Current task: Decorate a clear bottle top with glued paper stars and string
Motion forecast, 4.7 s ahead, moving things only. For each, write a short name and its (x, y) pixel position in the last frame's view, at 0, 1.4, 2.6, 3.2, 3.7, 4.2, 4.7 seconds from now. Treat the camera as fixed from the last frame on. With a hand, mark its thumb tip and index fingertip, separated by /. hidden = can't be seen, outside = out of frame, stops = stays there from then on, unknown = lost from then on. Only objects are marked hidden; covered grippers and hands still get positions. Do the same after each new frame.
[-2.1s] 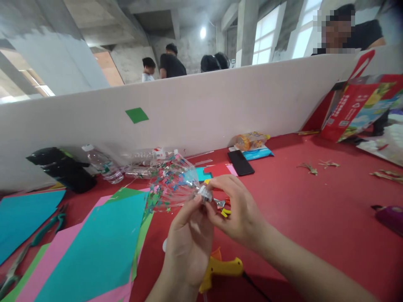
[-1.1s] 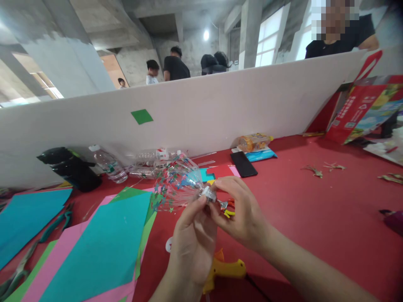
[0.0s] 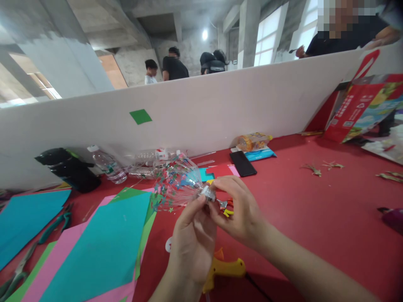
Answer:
clear bottle top with paper stars: (181, 184) (182, 183) (185, 181) (187, 177) (191, 177) (205, 174) (197, 173)
right hand: (214, 201)/(207, 190) (212, 201)/(207, 191) (215, 200)/(204, 190) (218, 202)/(208, 188) (219, 201)/(209, 187) (211, 212)/(217, 191) (224, 193)/(221, 187)

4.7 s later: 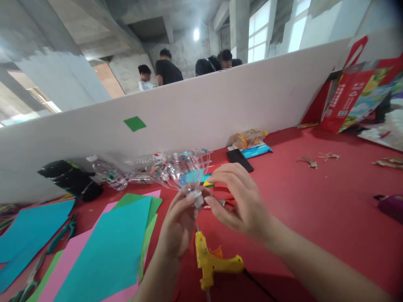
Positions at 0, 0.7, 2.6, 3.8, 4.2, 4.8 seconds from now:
clear bottle top with paper stars: (188, 175) (157, 212) (198, 217) hidden hidden (191, 193)
thin wire light string: hidden (206, 229) (221, 262) (252, 255) (242, 247) (234, 244)
left hand: (196, 194)/(198, 186) (177, 222)/(169, 215) (205, 237)/(203, 228) unknown
right hand: (212, 194)/(208, 188) (213, 240)/(221, 243) (222, 207)/(224, 202) (226, 206)/(217, 210) (226, 197)/(217, 198) (227, 192)/(222, 193)

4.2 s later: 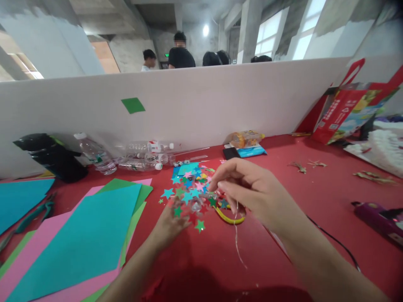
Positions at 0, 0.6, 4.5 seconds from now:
clear bottle top with paper stars: hidden (185, 181) (182, 191)
thin wire light string: (236, 231) (228, 229) (280, 198)
right hand: (224, 183)/(215, 183) (225, 180)/(220, 180) (225, 183)/(211, 193)

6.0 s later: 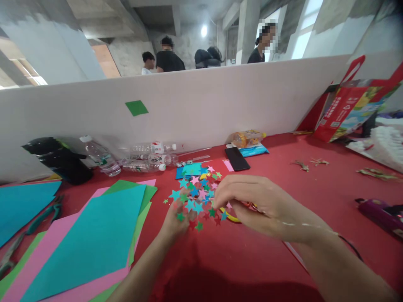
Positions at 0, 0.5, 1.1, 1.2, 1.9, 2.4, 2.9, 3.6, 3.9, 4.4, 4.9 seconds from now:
clear bottle top with paper stars: hidden hidden hidden (200, 206) (204, 210) (207, 192) (219, 197) (220, 193) (221, 194) (174, 179) (169, 179)
thin wire light string: (290, 224) (287, 208) (285, 225) (285, 224) (283, 236) (290, 207) (289, 221) (284, 216) (300, 169) (212, 172) (88, 177)
right hand: (236, 203)/(217, 214) (231, 198)/(215, 209) (231, 195)/(218, 205) (231, 195)/(217, 204) (233, 194)/(219, 202) (232, 174)/(219, 180) (230, 162)/(221, 161) (231, 162)/(224, 161) (232, 163)/(224, 160) (218, 182)/(213, 183) (198, 204)/(198, 208)

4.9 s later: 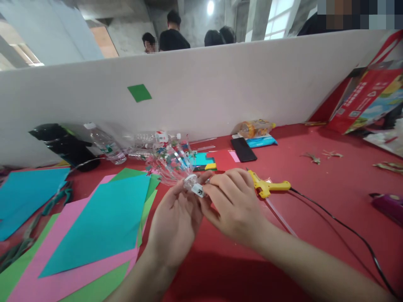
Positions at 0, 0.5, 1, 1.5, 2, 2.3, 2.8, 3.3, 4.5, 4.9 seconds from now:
clear bottle top with paper stars: (175, 166) (171, 167) (166, 166) (174, 168) (179, 169) (181, 170) (181, 172) stops
left hand: (186, 183)/(193, 175) (190, 183)/(204, 172) (190, 184)/(191, 180) (193, 188)/(196, 185) (195, 186)/(201, 187) (195, 189)/(199, 188) (196, 190)/(198, 188) (198, 192)/(201, 190) stops
right hand: (205, 192)/(206, 196) (208, 197)/(198, 196) (209, 189)/(208, 190) (207, 195)/(207, 191) (206, 200)/(205, 197) (206, 199)/(205, 197) (207, 197)/(203, 192) (212, 197)/(204, 200) (208, 196)/(204, 199) (208, 197)/(204, 200)

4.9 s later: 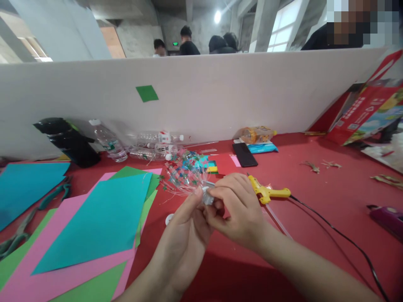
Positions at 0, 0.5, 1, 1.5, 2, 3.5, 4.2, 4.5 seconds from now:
clear bottle top with paper stars: (186, 174) (185, 175) (184, 177) (186, 177) (186, 182) (184, 197) stops
left hand: (203, 191)/(207, 191) (202, 188)/(207, 188) (201, 192)/(207, 191) (202, 192)/(207, 192) (202, 193)/(207, 195) (198, 208)/(202, 203) stops
right hand: (213, 198)/(210, 202) (210, 200)/(209, 200) (214, 201)/(209, 202) (214, 200)/(211, 205) (211, 203)/(207, 200) (207, 212)/(202, 211) stops

